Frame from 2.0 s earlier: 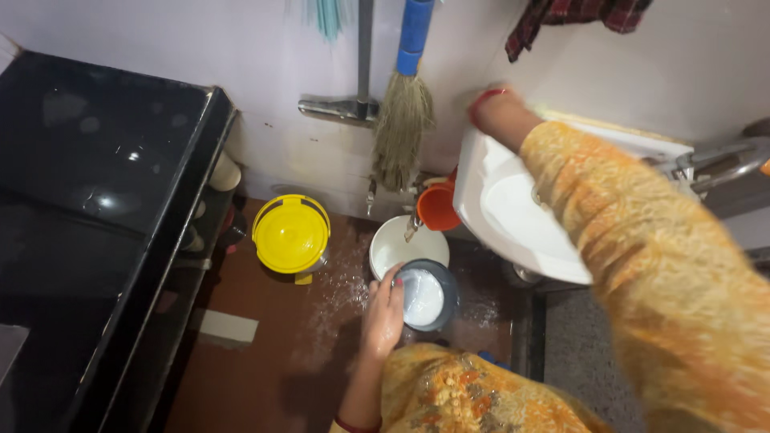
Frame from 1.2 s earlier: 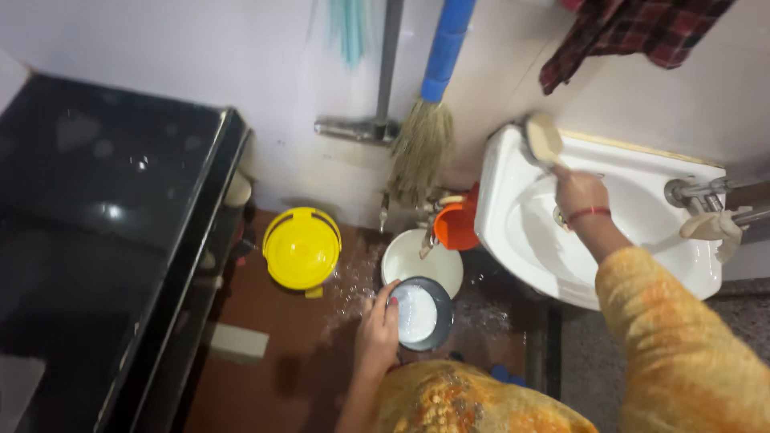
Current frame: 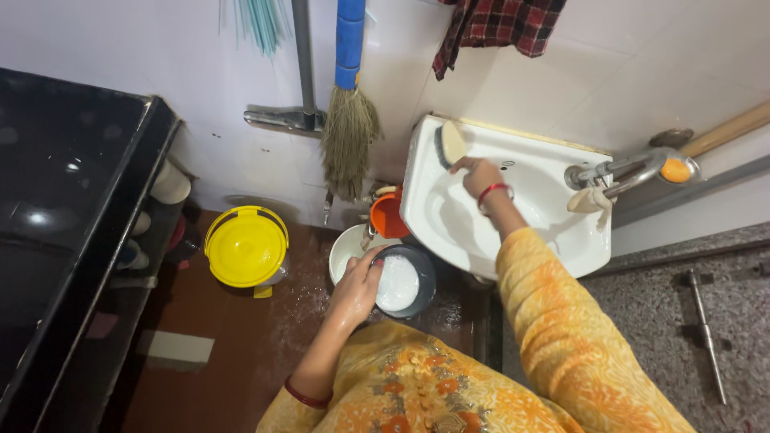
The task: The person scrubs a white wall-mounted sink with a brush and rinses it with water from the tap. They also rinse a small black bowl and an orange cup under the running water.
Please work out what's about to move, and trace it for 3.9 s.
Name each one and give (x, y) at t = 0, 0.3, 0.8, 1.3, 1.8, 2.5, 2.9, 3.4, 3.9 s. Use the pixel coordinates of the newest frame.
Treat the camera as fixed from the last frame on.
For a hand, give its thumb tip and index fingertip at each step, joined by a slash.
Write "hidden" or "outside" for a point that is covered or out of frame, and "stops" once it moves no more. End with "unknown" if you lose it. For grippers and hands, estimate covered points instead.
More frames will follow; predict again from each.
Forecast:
cream long-handled scrub brush: (461, 160) (465, 170) (443, 204) (501, 214) (496, 242) (546, 229) (527, 220) (535, 212) (498, 216)
small black bowl: (401, 281) (400, 286) (405, 288) (405, 284) (410, 285) (413, 281) stops
left hand: (377, 267)/(377, 249) (377, 271)/(379, 252) (384, 267)/(385, 250) (380, 267)/(381, 250) (387, 264)/(390, 249) (390, 266)/(393, 250) (399, 264)/(401, 249) (403, 266)/(407, 250) (396, 268)/(399, 250)
right hand: (466, 184)/(451, 178) (472, 196)/(455, 190) (452, 217)/(441, 214) (513, 224)/(499, 224) (496, 254)/(494, 253) (542, 236)/(547, 234) (535, 233)/(531, 235) (536, 227)/(528, 223) (494, 231)/(489, 234)

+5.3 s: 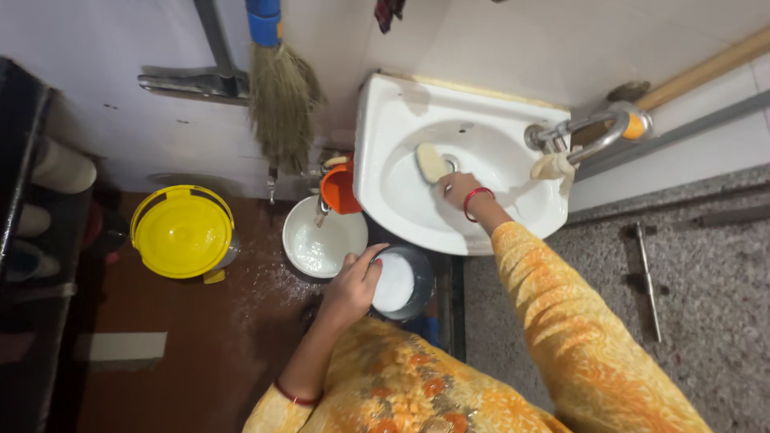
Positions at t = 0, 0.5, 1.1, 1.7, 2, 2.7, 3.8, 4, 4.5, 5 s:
cream long-handled scrub brush: (443, 179) (574, 220) (576, 222) (496, 296) (531, 283) (509, 287) (415, 247) (481, 278) (393, 239) (506, 275)
small black bowl: (399, 283) (415, 282) (433, 299) (432, 306) (432, 310) (411, 317) (350, 307) (344, 311) (339, 326) (339, 366)
left hand: (381, 270)/(381, 260) (397, 271)/(395, 265) (418, 275)/(424, 256) (416, 281)/(423, 263) (418, 284)/(425, 266) (394, 292)/(401, 274) (321, 296)/(324, 274) (314, 302)/(317, 279) (309, 316)/(312, 292) (315, 348)/(319, 327)
right hand: (454, 190)/(452, 188) (580, 227)/(582, 233) (582, 233)/(577, 234) (499, 317)/(491, 317) (532, 302)/(520, 301) (510, 306)/(503, 307) (423, 269)/(415, 263) (496, 297)/(475, 283) (406, 264)/(387, 241) (513, 269)/(500, 278)

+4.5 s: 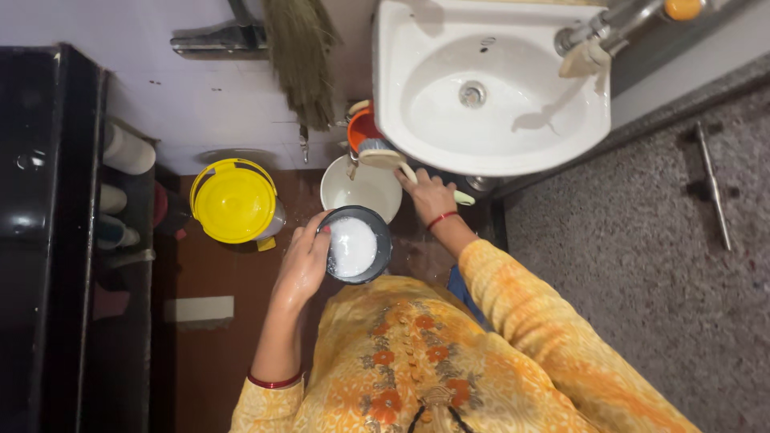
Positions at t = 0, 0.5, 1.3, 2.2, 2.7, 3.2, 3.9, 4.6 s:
cream long-handled scrub brush: (405, 170) (530, 200) (479, 219) (603, 128) (570, 155) (536, 159) (451, 146) (477, 111)
small black bowl: (355, 244) (361, 286) (305, 260) (382, 222) (402, 204) (417, 160) (385, 151) (378, 167)
left hand: (323, 233)/(325, 214) (334, 267)/(338, 252) (283, 239)/(288, 228) (362, 195)/(367, 181) (383, 176)/(390, 163) (402, 128)/(410, 121) (359, 126)/(366, 115) (346, 147)/(348, 132)
right hand: (422, 193)/(399, 172) (537, 192)/(524, 203) (487, 216)/(480, 211) (610, 127)/(609, 132) (561, 160)/(568, 163) (534, 168)/(529, 163) (463, 154)/(457, 144) (483, 117)/(483, 119)

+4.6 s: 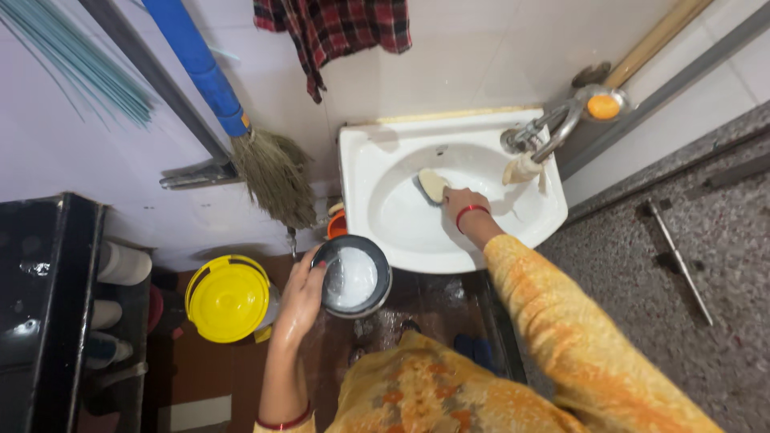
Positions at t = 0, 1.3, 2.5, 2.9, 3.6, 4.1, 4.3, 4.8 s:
cream long-handled scrub brush: (443, 196) (378, 129) (398, 154) (371, 257) (292, 313) (157, 285) (98, 286) (70, 311)
small black bowl: (351, 275) (308, 274) (301, 287) (300, 283) (236, 331) (86, 358) (39, 368) outside
left hand: (319, 263)/(321, 245) (275, 272)/(283, 255) (272, 289)/(268, 273) (267, 294)/(269, 279) (199, 355)/(210, 345) (42, 387)/(59, 378) outside/(18, 400) (21, 370)/outside
right hand: (448, 203)/(449, 201) (386, 145)/(375, 128) (365, 183)/(357, 175) (328, 305)/(326, 297) (238, 381)/(203, 369) (115, 326)/(76, 340) (38, 330)/(11, 333) (320, 254)/(328, 220)

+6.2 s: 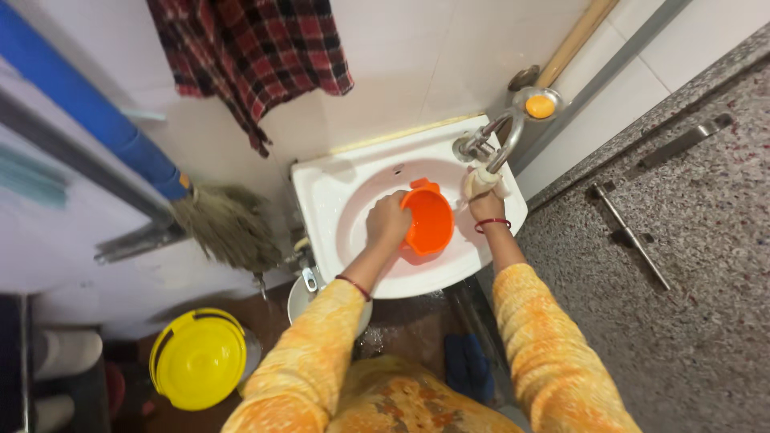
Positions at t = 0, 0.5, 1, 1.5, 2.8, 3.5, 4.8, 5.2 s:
orange plastic mug: (425, 221) (453, 215) (434, 216) (402, 141) (418, 183) (432, 208) (395, 139) (398, 213)
left hand: (404, 206)/(408, 190) (435, 192)/(440, 187) (370, 183)/(362, 166) (335, 195)/(303, 159) (342, 219)/(328, 188) (352, 275)/(329, 251) (352, 222)/(361, 221) (356, 199)/(375, 203)
right hand: (469, 177)/(471, 167) (473, 247)/(474, 209) (456, 239)/(467, 214) (398, 81)/(418, 113) (397, 218)/(407, 193) (430, 228)/(449, 210) (424, 101)/(423, 137) (419, 187)/(427, 185)

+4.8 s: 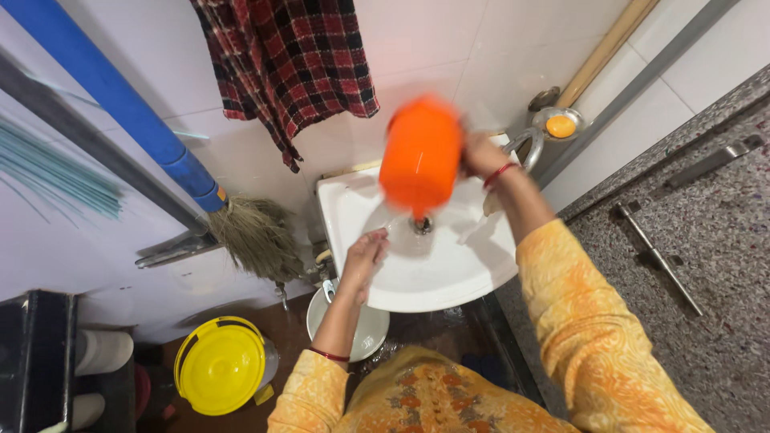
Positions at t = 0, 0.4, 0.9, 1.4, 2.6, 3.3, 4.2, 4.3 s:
orange plastic mug: (421, 156) (424, 227) (463, 220) (485, 224) (557, 218) (471, 214) (432, 233) (406, 220)
left hand: (378, 236)/(387, 235) (383, 214)/(401, 218) (457, 210)/(473, 199) (479, 195)/(477, 185) (474, 218)/(461, 232) (342, 227)/(324, 221) (381, 249)/(361, 219) (373, 237)/(361, 196)
right hand: (452, 122)/(450, 155) (446, 204)/(454, 202) (489, 251)/(487, 240) (505, 219)/(515, 210) (545, 267)/(535, 228) (484, 232)/(495, 204) (429, 233)/(424, 214) (399, 212)/(392, 193)

